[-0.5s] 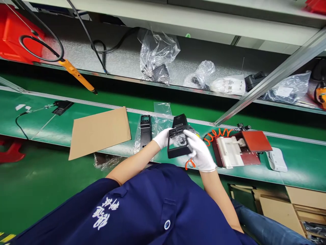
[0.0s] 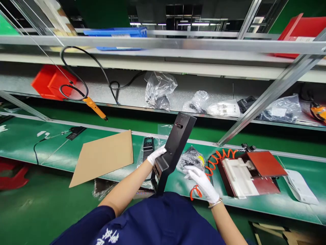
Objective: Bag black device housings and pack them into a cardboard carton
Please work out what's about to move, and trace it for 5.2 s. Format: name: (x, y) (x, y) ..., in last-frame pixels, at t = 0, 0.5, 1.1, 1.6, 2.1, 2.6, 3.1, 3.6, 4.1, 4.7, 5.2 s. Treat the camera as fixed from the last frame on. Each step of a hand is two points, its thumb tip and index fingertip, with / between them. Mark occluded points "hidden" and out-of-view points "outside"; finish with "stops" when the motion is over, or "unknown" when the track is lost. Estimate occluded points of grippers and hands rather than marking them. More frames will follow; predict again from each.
long black device housing: (172, 152) (164, 154) (161, 156) (167, 155) (164, 153) (165, 153) (167, 154) (168, 156) (170, 157) (170, 158) (171, 159)
small black button insert: hidden hidden hidden (191, 150) (188, 150) (186, 151) (183, 151) (178, 134) (180, 136) stops
left hand: (168, 149)/(172, 145) (159, 151)/(162, 143) (162, 156)/(161, 146) (168, 158)/(167, 147) (165, 158)/(163, 146) (164, 158)/(162, 146) (167, 160)/(165, 148) (169, 163)/(167, 153) (170, 165)/(170, 155) (170, 167)/(168, 156) (170, 164)/(169, 153)
right hand: (187, 170)/(181, 168) (190, 166)/(190, 162) (195, 152)/(191, 152) (193, 146)/(195, 151) (176, 197)/(178, 198) (188, 160)/(182, 157) (184, 151)/(184, 147) (179, 134)/(182, 136) (180, 133)/(186, 122) (177, 133)/(179, 127) (179, 134)/(183, 126)

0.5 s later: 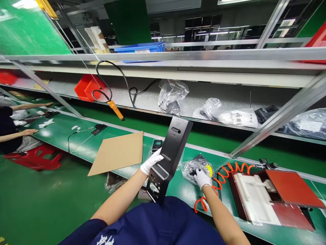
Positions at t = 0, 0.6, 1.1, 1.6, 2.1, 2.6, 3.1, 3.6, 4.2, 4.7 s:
long black device housing: (169, 159) (166, 160) (172, 160) (169, 158) (170, 158) (172, 160) (172, 162) (174, 163) (174, 164) (175, 165)
small black button insert: hidden hidden (196, 158) (193, 158) (191, 159) (188, 159) (183, 141) (186, 143) stops
left hand: (164, 156)/(169, 148) (167, 161)/(167, 150) (172, 164)/(173, 152) (169, 163)/(169, 151) (169, 163)/(169, 151) (171, 165)/(171, 153) (173, 169)/(172, 158) (173, 171)/(175, 161) (174, 173)/(173, 162) (174, 170)/(174, 158)
right hand: (196, 176)/(196, 172) (202, 162)/(198, 161) (198, 154)/(200, 160) (177, 206)/(178, 208) (191, 169)/(187, 164) (188, 159)/(189, 155) (184, 141)/(188, 143) (185, 140)/(193, 129) (182, 140)/(186, 134) (184, 141)/(190, 133)

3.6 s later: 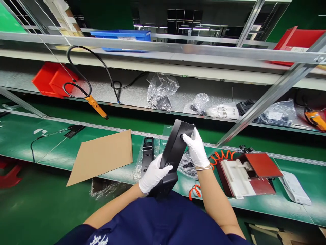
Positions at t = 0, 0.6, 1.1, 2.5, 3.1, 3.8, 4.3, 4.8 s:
long black device housing: (172, 157) (172, 158) (174, 159) (165, 158) (157, 157) (241, 231) (264, 230) (260, 220)
small black button insert: (182, 136) (181, 136) (182, 137) hidden (154, 131) (230, 188) (248, 192) (246, 186)
left hand: (172, 165)/(172, 155) (172, 166)/(170, 156) (172, 164)/(171, 152) (166, 133)/(166, 136) (145, 127)/(148, 130) (230, 200)/(227, 196) (251, 202)/(245, 201) (242, 194)/(237, 199)
right hand: (183, 134)/(188, 123) (180, 133)/(182, 128) (182, 134)/(186, 127) (171, 138)/(184, 127) (181, 152)/(190, 142) outside outside outside

